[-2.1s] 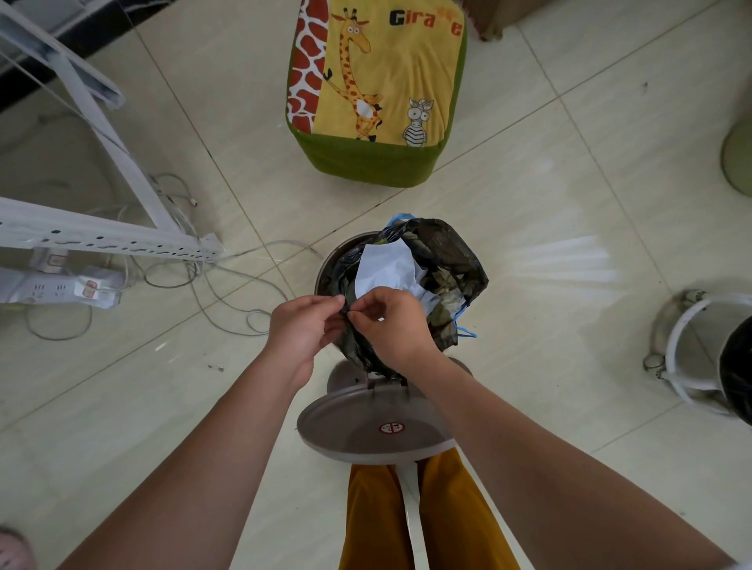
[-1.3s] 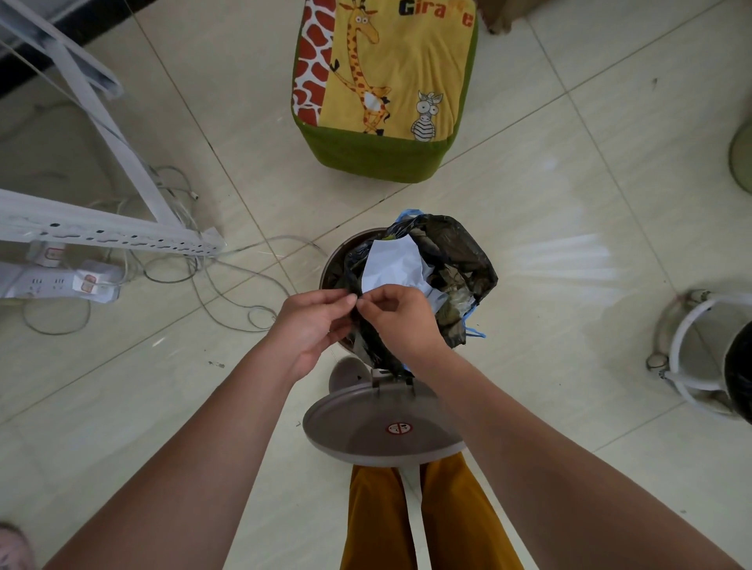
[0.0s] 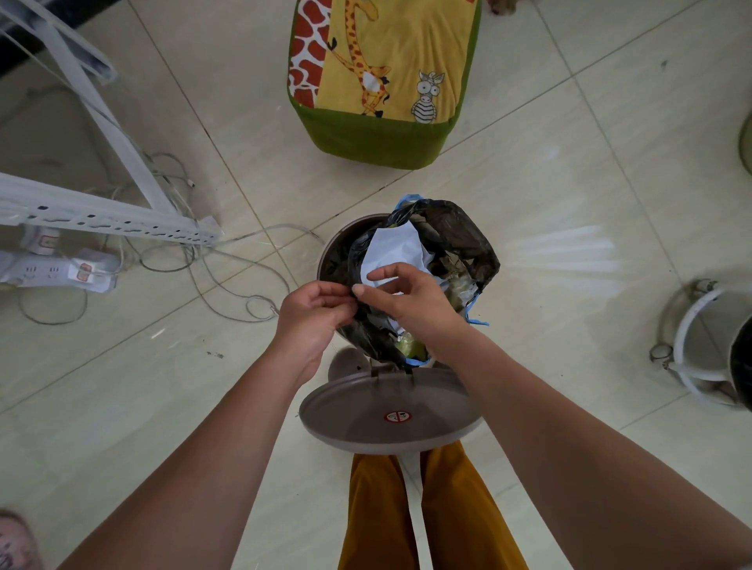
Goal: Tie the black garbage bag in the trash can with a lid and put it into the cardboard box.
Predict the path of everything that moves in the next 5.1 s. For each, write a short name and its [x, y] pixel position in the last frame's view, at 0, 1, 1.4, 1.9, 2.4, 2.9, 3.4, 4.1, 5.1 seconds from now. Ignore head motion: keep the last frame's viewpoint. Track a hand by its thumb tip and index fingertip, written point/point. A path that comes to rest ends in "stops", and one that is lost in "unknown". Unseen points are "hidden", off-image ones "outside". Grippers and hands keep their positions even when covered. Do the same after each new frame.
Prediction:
left hand: [355, 306]/[349, 293] [357, 305]/[356, 300] [356, 302]/[356, 302] [352, 294]/[348, 281] [352, 282]/[352, 302] [370, 266]/[375, 282] [365, 274]/[361, 285] [386, 252]/[393, 257] [374, 269]/[390, 264]
right hand: [355, 285]/[366, 282] [360, 286]/[367, 293] [356, 276]/[369, 295] [361, 267]/[371, 285] [405, 258]/[403, 277] [475, 293]/[486, 314] [446, 302]/[463, 310] [455, 264]/[448, 301] [474, 252]/[449, 256]

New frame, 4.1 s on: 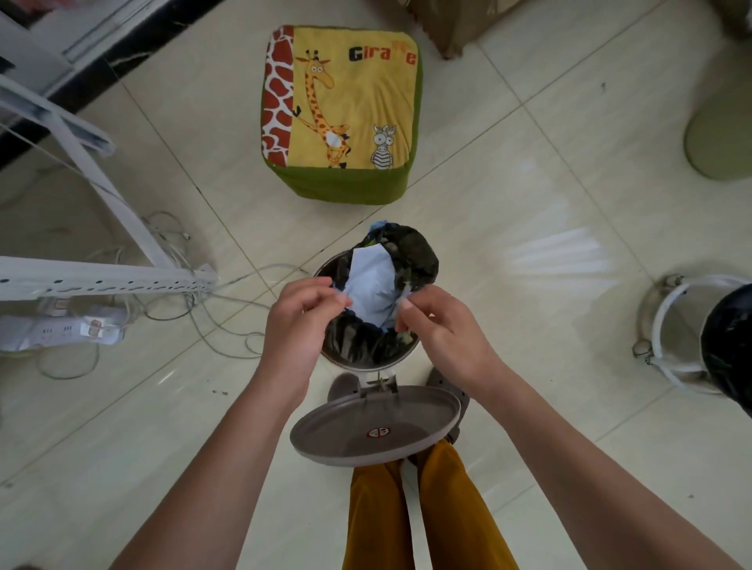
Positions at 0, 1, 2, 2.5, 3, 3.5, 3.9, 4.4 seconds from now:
black garbage bag with blue drawstring: [378, 294] [376, 300] [376, 290] [378, 291] [371, 292] [380, 308] [377, 319] [371, 316]
left hand: [345, 294]/[351, 298] [340, 308]/[351, 303] [354, 225]/[353, 226] [350, 241]/[347, 240] [356, 247]/[363, 247] [392, 288]/[391, 235] [391, 284]/[399, 299] [385, 271]/[395, 284]
right hand: [404, 298]/[401, 330] [423, 285]/[402, 290] [424, 258]/[411, 258] [443, 270]/[425, 273] [424, 278]/[406, 287] [399, 281]/[396, 289] [397, 278]/[389, 280] [410, 285]/[395, 276]

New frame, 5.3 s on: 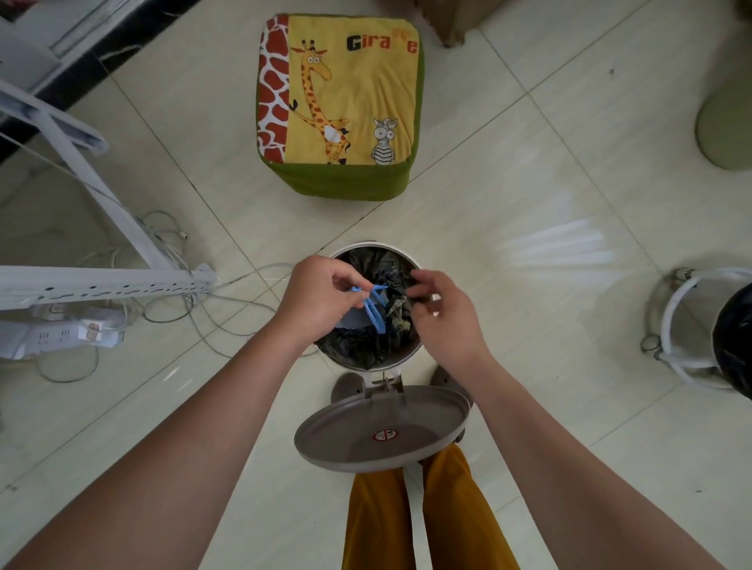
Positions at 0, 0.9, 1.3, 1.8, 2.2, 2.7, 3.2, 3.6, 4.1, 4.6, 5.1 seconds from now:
black garbage bag with blue drawstring: [374, 315] [372, 318] [367, 312] [379, 310] [384, 310] [382, 314] [377, 311] [372, 320] [372, 325] [372, 331] [366, 302]
left hand: [364, 295]/[374, 288] [377, 282]/[381, 275] [313, 323]/[320, 327] [360, 292]/[364, 297] [390, 307]/[392, 303] [386, 299]/[393, 299] [371, 297]/[382, 298] [371, 298]/[369, 287] [370, 316]/[365, 298] [367, 318]/[362, 301] [389, 324]/[376, 320]
right hand: [422, 305]/[410, 277] [381, 272]/[374, 279] [450, 299]/[445, 307] [434, 289]/[424, 293] [443, 282]/[431, 289] [418, 285]/[406, 260] [402, 314]/[397, 314] [379, 308]/[378, 305] [379, 306]/[370, 298] [392, 323]/[373, 311] [389, 317]/[379, 312]

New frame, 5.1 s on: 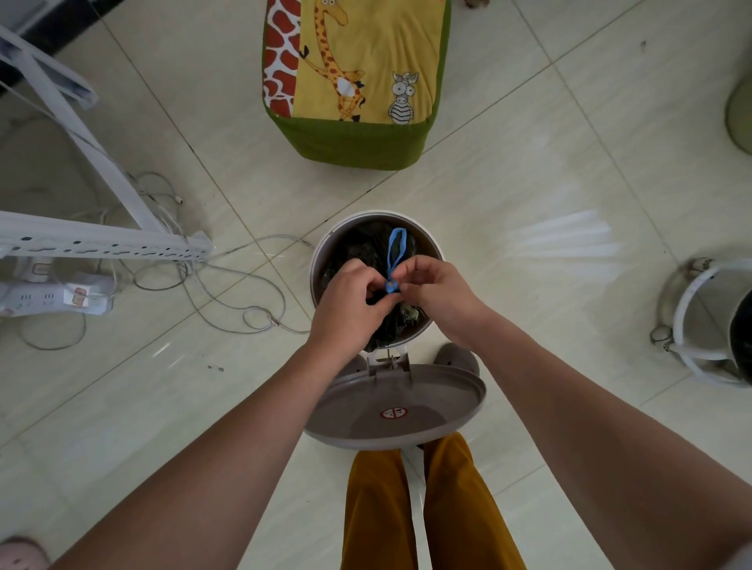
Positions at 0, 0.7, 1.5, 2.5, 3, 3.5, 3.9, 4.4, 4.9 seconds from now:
black garbage bag with blue drawstring: [378, 270] [379, 284] [379, 287] [403, 230] outside outside outside outside outside
left hand: [402, 295]/[389, 290] [368, 297]/[356, 308] [330, 298]/[335, 292] [323, 200]/[330, 184] outside outside unknown
right hand: [402, 288]/[393, 281] [445, 285]/[426, 279] [424, 295]/[422, 287] [512, 228]/[528, 236] outside unknown

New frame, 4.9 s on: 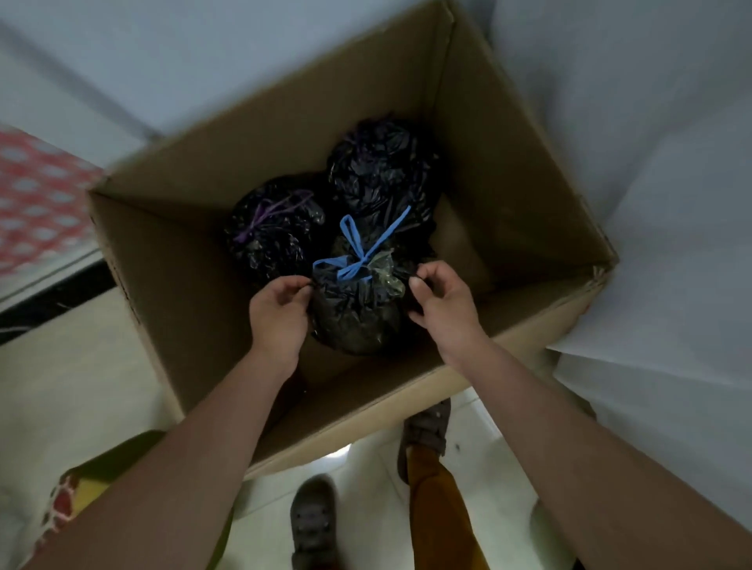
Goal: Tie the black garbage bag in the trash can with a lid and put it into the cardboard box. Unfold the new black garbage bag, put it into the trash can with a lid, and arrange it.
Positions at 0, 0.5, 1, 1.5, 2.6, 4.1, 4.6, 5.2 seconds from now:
left hand: [305, 288]/[312, 281] [320, 289]/[293, 255] [378, 408]/[382, 339] outside outside outside outside outside
right hand: [412, 278]/[413, 285] [392, 307]/[411, 246] [460, 440]/[476, 377] outside outside outside outside outside

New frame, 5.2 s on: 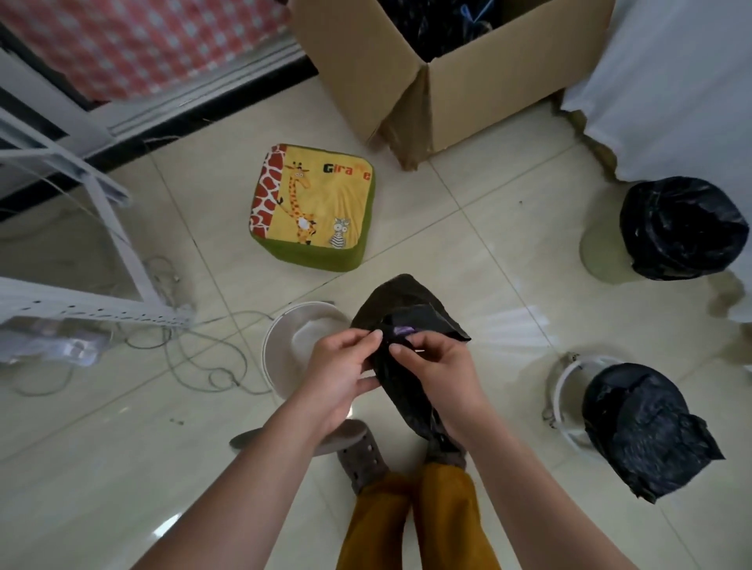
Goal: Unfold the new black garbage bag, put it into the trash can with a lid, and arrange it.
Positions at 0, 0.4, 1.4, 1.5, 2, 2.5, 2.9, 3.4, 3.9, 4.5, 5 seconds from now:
new black garbage bag with purple drawstring: [405, 335] [357, 346] [320, 348] [316, 351] [272, 348] [288, 354] [297, 360] [271, 317] [281, 333] [281, 340] [282, 350]
left hand: [379, 333]/[386, 341] [300, 340]/[291, 339] [242, 352]/[232, 342] [237, 355]/[224, 341] [195, 355]/[194, 362] [240, 400]/[244, 398] [251, 401]/[255, 405] [236, 347]/[232, 351] [256, 355]/[250, 364] [234, 365]/[246, 360] [250, 371]/[247, 335]
right hand: [391, 348]/[391, 351] [433, 353]/[441, 349] [417, 342]/[428, 347] [417, 348]/[425, 335] [375, 322]/[380, 332] [376, 345]/[379, 351] [377, 353]/[379, 359] [364, 324]/[359, 327] [363, 349]/[360, 348] [358, 362]/[366, 348] [359, 362]/[373, 330]

